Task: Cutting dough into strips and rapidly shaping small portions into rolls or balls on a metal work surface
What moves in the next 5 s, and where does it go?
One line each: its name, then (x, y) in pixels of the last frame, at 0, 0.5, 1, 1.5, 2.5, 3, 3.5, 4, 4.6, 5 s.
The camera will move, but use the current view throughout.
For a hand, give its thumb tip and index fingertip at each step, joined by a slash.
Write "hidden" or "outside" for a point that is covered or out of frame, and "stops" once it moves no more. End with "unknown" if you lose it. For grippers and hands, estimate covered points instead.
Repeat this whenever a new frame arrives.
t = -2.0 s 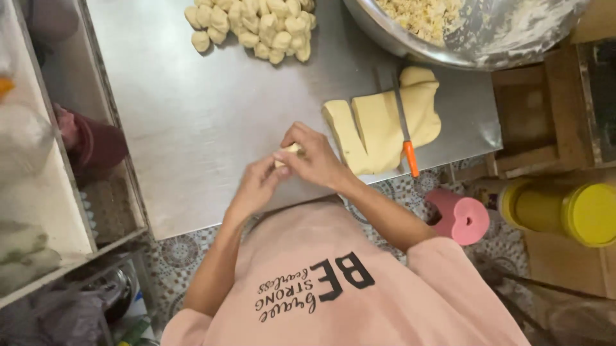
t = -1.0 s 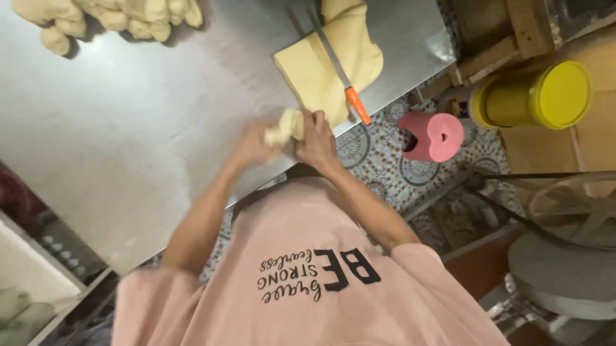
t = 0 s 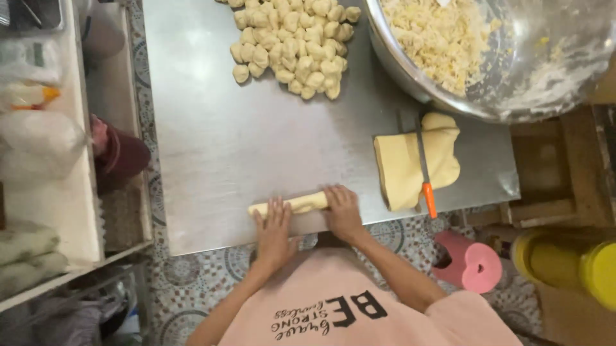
thick dough strip: (291, 205) (296, 219) (288, 187) (309, 228) (287, 198) (311, 224) (301, 174) (270, 176) (312, 202) (275, 172)
left hand: (299, 237)/(292, 203) (317, 203)/(322, 200) (300, 200)/(292, 176) (311, 214)/(316, 212) (295, 204)/(281, 177) (319, 207)/(326, 204) (304, 179)/(301, 170) (283, 188)/(271, 163) (316, 197)/(318, 206) (286, 193)/(268, 149)
right hand: (317, 211)/(321, 188) (308, 205)/(315, 198) (325, 154)/(339, 118) (296, 192)/(310, 199) (314, 165)/(333, 122) (303, 186)/(317, 189) (300, 162)/(310, 155) (309, 153)/(331, 107) (304, 172)/(316, 174) (272, 190)/(268, 158)

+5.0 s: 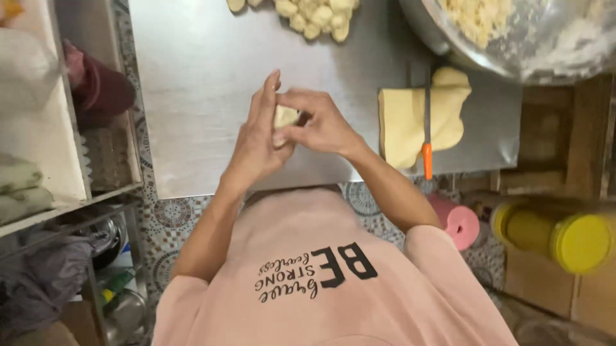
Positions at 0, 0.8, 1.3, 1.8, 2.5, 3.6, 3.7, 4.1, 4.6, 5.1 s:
knife with orange handle: (427, 130) (427, 130) (427, 130) (427, 130) (461, 204) (330, 177) (336, 177) (378, 215) (353, 121) (387, 155)
large flat dough slab: (422, 119) (422, 119) (422, 119) (422, 119) (426, 129) (300, 140) (298, 143) (300, 145) (302, 148) (311, 138)
thick dough strip: (284, 117) (314, 111) (289, 189) hidden hidden hidden hidden hidden hidden hidden
left hand: (292, 143)/(277, 91) (315, 131)/(302, 76) (296, 203)/(301, 209) (316, 115)/(321, 101) (462, 98)/(451, 78) (279, 133)/(285, 119) (290, 164)/(294, 142) (264, 160)/(236, 145) (265, 144)/(244, 123) (246, 134)/(239, 113)
right hand: (279, 138)/(276, 101) (314, 123)/(314, 84) (301, 142)/(313, 155) (396, 133)/(405, 122) (464, 183)/(464, 179) (319, 197)/(321, 191) (327, 196)/(328, 190) (369, 224)/(365, 224) (342, 146)/(356, 132) (359, 127)/(379, 117)

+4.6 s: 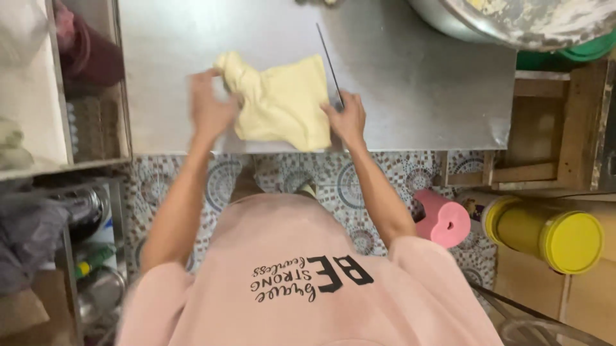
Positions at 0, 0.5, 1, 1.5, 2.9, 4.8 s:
knife with orange handle: (334, 79) (376, 128) (358, 153) (266, 97) (274, 79) (306, 180)
large flat dough slab: (279, 104) (294, 101) (299, 93) (292, 84) (290, 95) (290, 95)
left hand: (237, 90)/(215, 67) (221, 85)/(213, 61) (262, 97)/(264, 78) (223, 35)/(227, 37) (245, 69)/(241, 60) unknown
right hand: (321, 105)/(337, 91) (339, 85)/(360, 76) (356, 160)/(348, 158) (268, 110)/(268, 82) (248, 98)/(260, 71) (295, 210)/(299, 178)

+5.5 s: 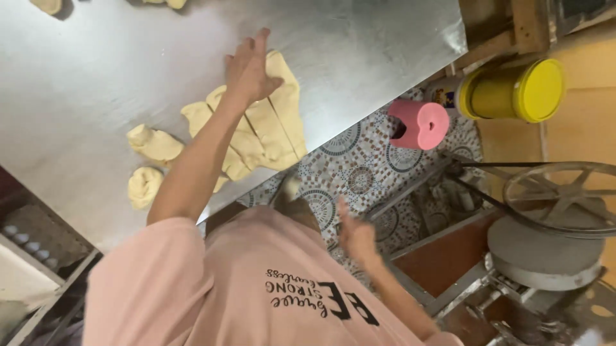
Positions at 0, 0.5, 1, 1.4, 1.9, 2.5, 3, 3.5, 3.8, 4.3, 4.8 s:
knife with orange handle: (303, 104) (306, 43) outside stops
long dough strip: (287, 101) (319, 176) (321, 192) (333, 167) (334, 85) (352, 114) (367, 137) (315, 99) (333, 77) (333, 117) (350, 82)
small dough ball: hidden hidden hidden hidden hidden hidden hidden hidden hidden (359, 42) (314, 29)
left hand: (281, 85)/(267, 41) (328, 193)/(317, 172) (329, 207)/(322, 191) (331, 186)/(314, 163) (339, 62)/(327, 36) (380, 103)/(379, 79) (370, 98)/(369, 98) (325, 97)/(297, 73) (335, 95)/(310, 57) (328, 104)/(321, 98) (346, 96)/(343, 93)
right hand: (351, 216)/(342, 191) (343, 74)/(341, 50) (362, 121)/(349, 64) (363, 142)/(360, 136) (336, 62)/(338, 34) (386, 95)/(381, 85) (370, 124)/(364, 106) (318, 58)/(319, 39) (328, 77)/(328, 60) (327, 56)/(342, 43) (348, 68)/(348, 65)

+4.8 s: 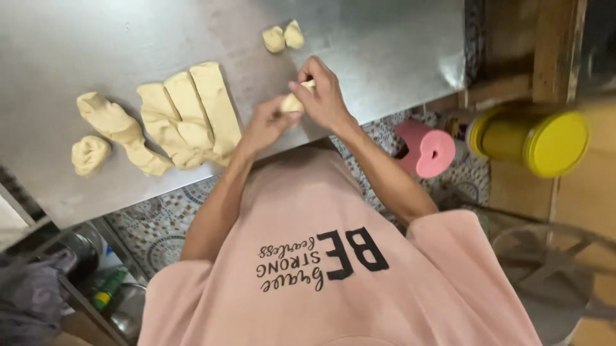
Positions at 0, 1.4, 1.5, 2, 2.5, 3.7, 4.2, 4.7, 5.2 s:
long dough strip: (296, 99) (283, 82) (294, 76) (339, 119) (313, 76) (303, 82) hidden hidden hidden
round dough lump: (90, 155) (90, 155) (90, 155) (90, 155) (90, 155) (90, 155) (172, 156) (336, 135) (297, 81)
small dough ball: hidden hidden hidden (365, 88) (330, 4) stops
left hand: (296, 112)/(296, 107) (300, 95)/(289, 61) (302, 101)/(290, 45) (343, 112)/(338, 120) (316, 93)/(306, 63) (191, 100)/(177, 85) (144, 191)/(147, 160) (364, 110)/(367, 114) (342, 81)/(327, 37)
right hand: (290, 85)/(295, 81) (316, 34)/(323, 17) (319, 43)/(322, 24) (339, 73)/(355, 90) (313, 80)/(312, 64) (293, 95)/(291, 81) (155, 215)/(123, 176) (356, 115)/(350, 96) outside

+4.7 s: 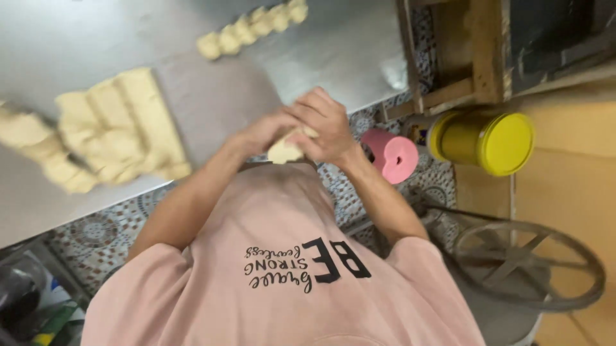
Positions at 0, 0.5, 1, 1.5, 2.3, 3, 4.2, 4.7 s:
round dough lump: (289, 147) (252, 93) (289, 135) (263, 72) (296, 102) (239, 158) hidden hidden
lumpy uneven dough strip: (43, 149) (43, 149) (43, 149) (43, 149) (43, 149) (50, 148) (202, 128) (223, 109)
left hand: (309, 121)/(315, 125) (285, 93)/(266, 53) (293, 132)/(299, 126) (282, 93)/(274, 53) (307, 96)/(307, 97) (29, 113)/outside (216, 136)/(226, 96) (225, 121)/(227, 120)
right hand: (293, 123)/(289, 106) (311, 17)/(316, 13) (278, 131)/(275, 96) (321, 32)/(331, 28) (326, 34)/(340, 27) (238, 163)/(238, 150) (213, 142)/(198, 116) (217, 105)/(216, 90)

